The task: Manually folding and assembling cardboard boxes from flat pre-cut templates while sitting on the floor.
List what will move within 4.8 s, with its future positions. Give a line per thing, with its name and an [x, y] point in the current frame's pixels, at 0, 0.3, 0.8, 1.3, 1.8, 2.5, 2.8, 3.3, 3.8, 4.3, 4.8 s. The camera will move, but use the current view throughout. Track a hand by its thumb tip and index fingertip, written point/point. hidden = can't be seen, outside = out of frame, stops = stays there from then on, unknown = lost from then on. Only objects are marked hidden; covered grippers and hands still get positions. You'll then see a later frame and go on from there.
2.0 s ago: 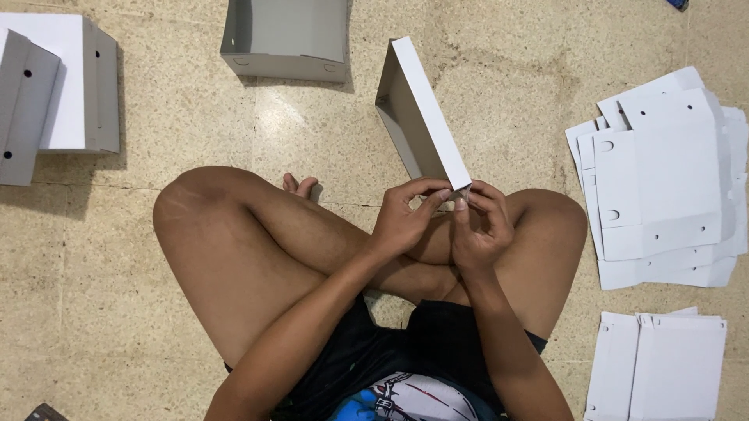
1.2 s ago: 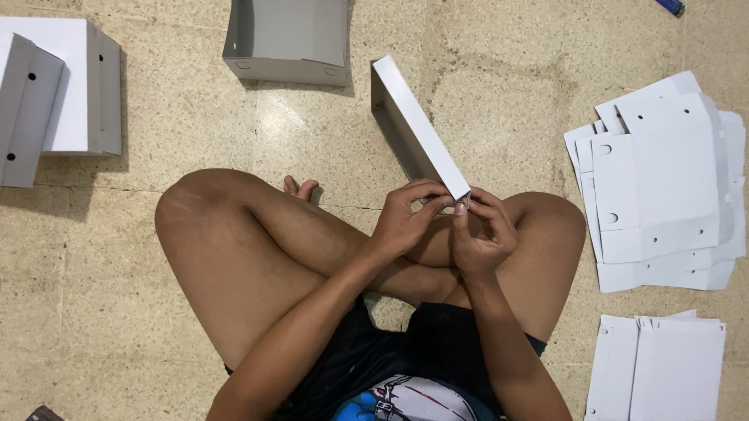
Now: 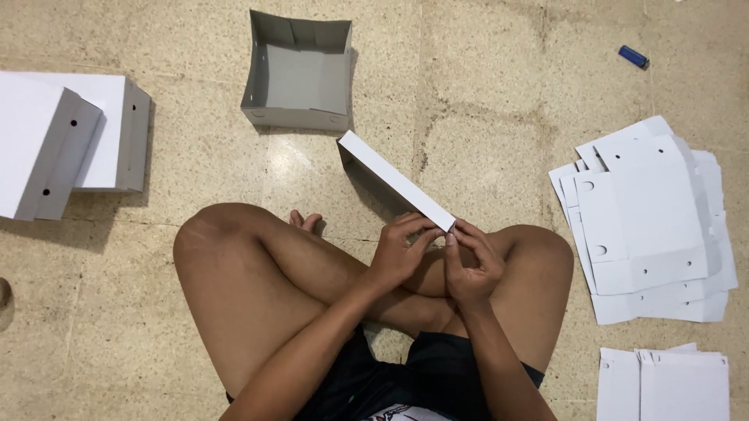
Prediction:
left hand: [442, 230]/[444, 233] [442, 228]/[445, 229] [441, 228]/[444, 227] [436, 226]/[441, 226] [438, 225]/[440, 222] [439, 227]/[442, 228] [439, 226]/[440, 225] [434, 224]/[427, 197] [441, 228]/[439, 225] [443, 240]/[446, 230] [444, 231]/[446, 227]
right hand: [451, 233]/[452, 232] [449, 231]/[455, 228] [449, 231]/[452, 230] [442, 233]/[448, 227] [442, 231]/[447, 224] [441, 232]/[453, 216] [437, 232]/[451, 210] [436, 231]/[446, 211] [440, 229]/[451, 211] [446, 235]/[450, 220] [440, 237]/[447, 219]

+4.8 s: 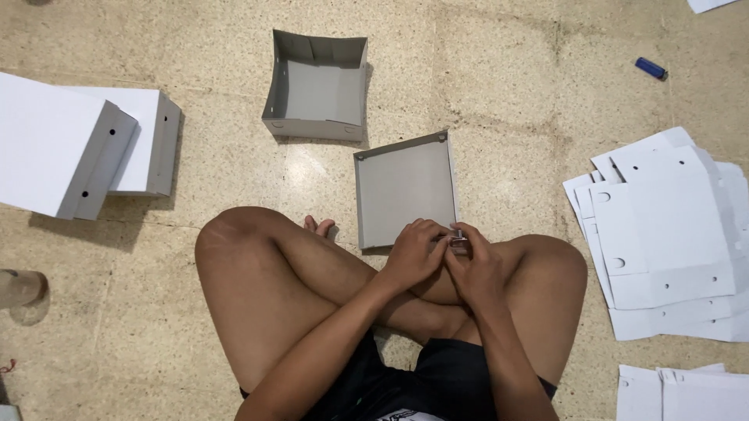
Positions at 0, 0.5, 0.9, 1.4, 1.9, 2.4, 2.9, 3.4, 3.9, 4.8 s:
shallow white cardboard box lid: [405, 191] [434, 163] [446, 155] [447, 153] [444, 160] [450, 164] [450, 165] [439, 173] [459, 183] [456, 187]
deep cardboard box base: [316, 88] [316, 88] [316, 88] [316, 88] [316, 88] [316, 88] [316, 88] [323, 113] [339, 131] [345, 141]
left hand: [447, 240]/[450, 237] [400, 218]/[408, 205] [398, 209]/[402, 201] [395, 193]/[398, 198] [395, 199]/[401, 199] [400, 200]/[407, 195] [334, 150]/[343, 122] [347, 167]/[361, 156] [361, 193]/[372, 179] [373, 196]/[378, 179]
right hand: [444, 246]/[451, 229] [484, 203]/[487, 205] [476, 202]/[479, 210] [475, 205]/[479, 210] [472, 211]/[478, 215] [475, 217]/[479, 220] [488, 194]/[499, 191] [486, 199]/[491, 194] [506, 189]/[505, 187] [505, 190]/[505, 190]

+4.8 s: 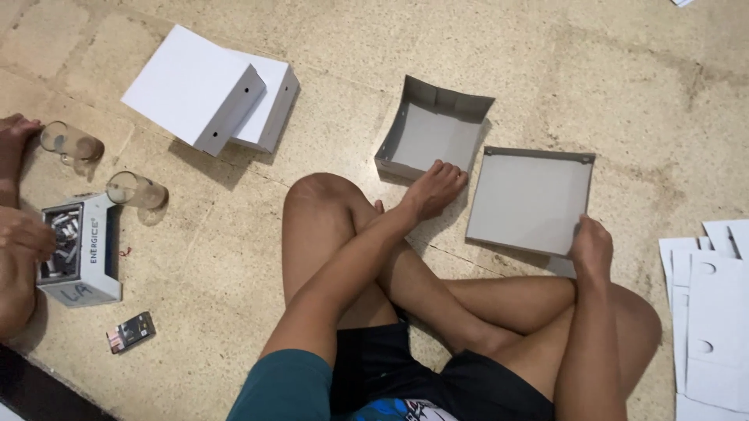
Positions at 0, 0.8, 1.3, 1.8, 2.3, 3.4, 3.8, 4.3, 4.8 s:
shallow white cardboard box lid: [530, 202] [524, 201] [548, 181] [548, 183] [549, 188] [542, 182] [559, 182] [511, 85] [459, 91]
deep cardboard box base: [433, 136] [427, 136] [425, 132] [431, 135] [464, 152] [453, 147] [457, 152] [461, 153] [464, 145]
left hand: [444, 191]/[454, 176] [465, 187]/[454, 177] [455, 172]/[453, 172] [402, 140]/[379, 111] [435, 163]/[416, 130] [429, 181]/[416, 136] [422, 184]/[419, 141] [422, 186]/[427, 139] [432, 183]/[431, 135]
right hand: [583, 215]/[584, 219] [574, 218]/[573, 216] [579, 210]/[570, 215] [583, 212]/[573, 216] [594, 202]/[591, 209] [582, 200]/[593, 203] [607, 201]/[603, 207] [542, 91]/[550, 75] [482, 104]/[486, 86]

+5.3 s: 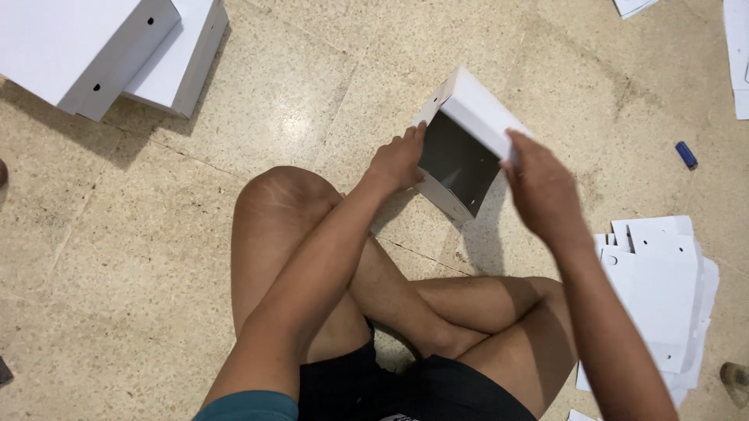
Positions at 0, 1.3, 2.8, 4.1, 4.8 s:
shallow white cardboard box lid: [486, 115] [493, 143] [529, 120] [553, 118] [533, 149]
deep cardboard box base: [460, 161] [465, 194] [556, 153] [590, 146] [574, 167]
left hand: [420, 179]/[419, 126] [435, 171]/[449, 118] [504, 182]/[512, 139] [481, 150]/[509, 152] [522, 206]/[524, 150]
right hand: [506, 164]/[513, 132] [468, 215]/[480, 212] [518, 211]/[533, 196] [559, 235]/[547, 193] [527, 234]/[539, 201]

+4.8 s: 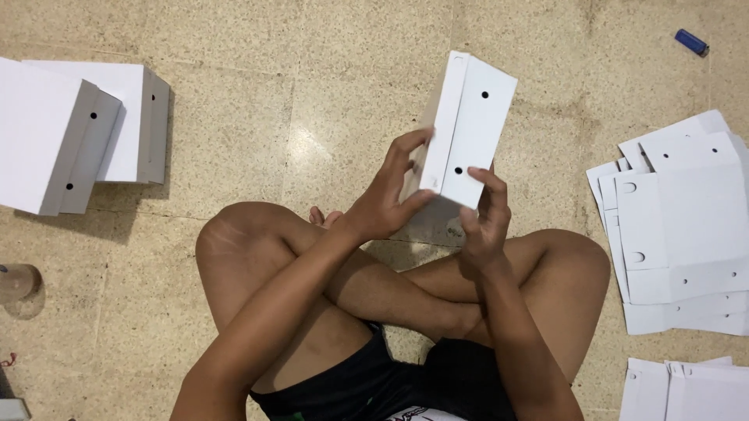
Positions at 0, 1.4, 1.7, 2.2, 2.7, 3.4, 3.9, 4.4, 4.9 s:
shallow white cardboard box lid: [439, 126] [412, 206] [433, 101] [444, 106] [426, 148] [356, 109] [284, 22] [282, 27] [288, 5]
deep cardboard box base: [477, 134] [440, 204] [500, 115] [489, 122] [427, 174] [348, 166] [282, 70] [279, 71] [358, 25]
left hand: [438, 190]/[432, 131] [413, 163]/[410, 170] [347, 145]/[381, 98] [398, 160]/[422, 128] [452, 227]/[453, 183] [432, 172]/[443, 132] [442, 144]/[442, 90] [440, 141]/[436, 91] [413, 166]/[424, 146]
right hand: [463, 212]/[471, 172] [455, 177]/[457, 177] [553, 192]/[498, 134] [520, 199]/[495, 154] [480, 181]/[482, 174] [373, 182]/[391, 140] [310, 87]/[317, 43] [310, 89]/[333, 47] [426, 138]/[429, 116]

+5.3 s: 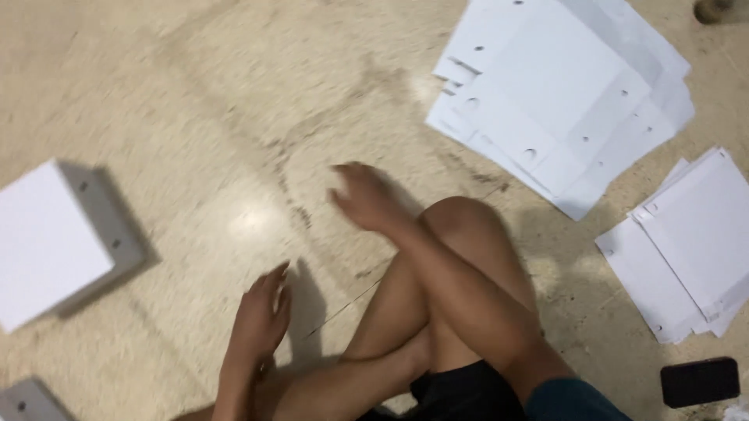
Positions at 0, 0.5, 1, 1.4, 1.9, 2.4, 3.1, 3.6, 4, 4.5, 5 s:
flat pre-cut cardboard template: [550, 99] [550, 99] [500, 94] [509, 78] [330, 23] [275, 148] [268, 168] [255, 181] [251, 191] [257, 200] [258, 189]
left hand: [285, 290]/[285, 265] [463, 176]/[482, 123] [483, 174]/[507, 145] [510, 140]/[536, 107] outside/[228, 30] [275, 205]/[253, 177] [230, 271]/[199, 256] [294, 241]/[277, 225] [311, 244]/[293, 210] [305, 252]/[293, 215] [308, 250]/[291, 212]
right hand: [334, 196]/[336, 173] [300, 195]/[306, 186] [318, 204]/[326, 201] [356, 224]/[363, 224] [283, 235]/[299, 234] [285, 315]/[303, 300] [344, 193]/[361, 151] [303, 206]/[305, 193] [294, 206]/[277, 196] [246, 166]/[227, 131] [255, 173]/[248, 138]

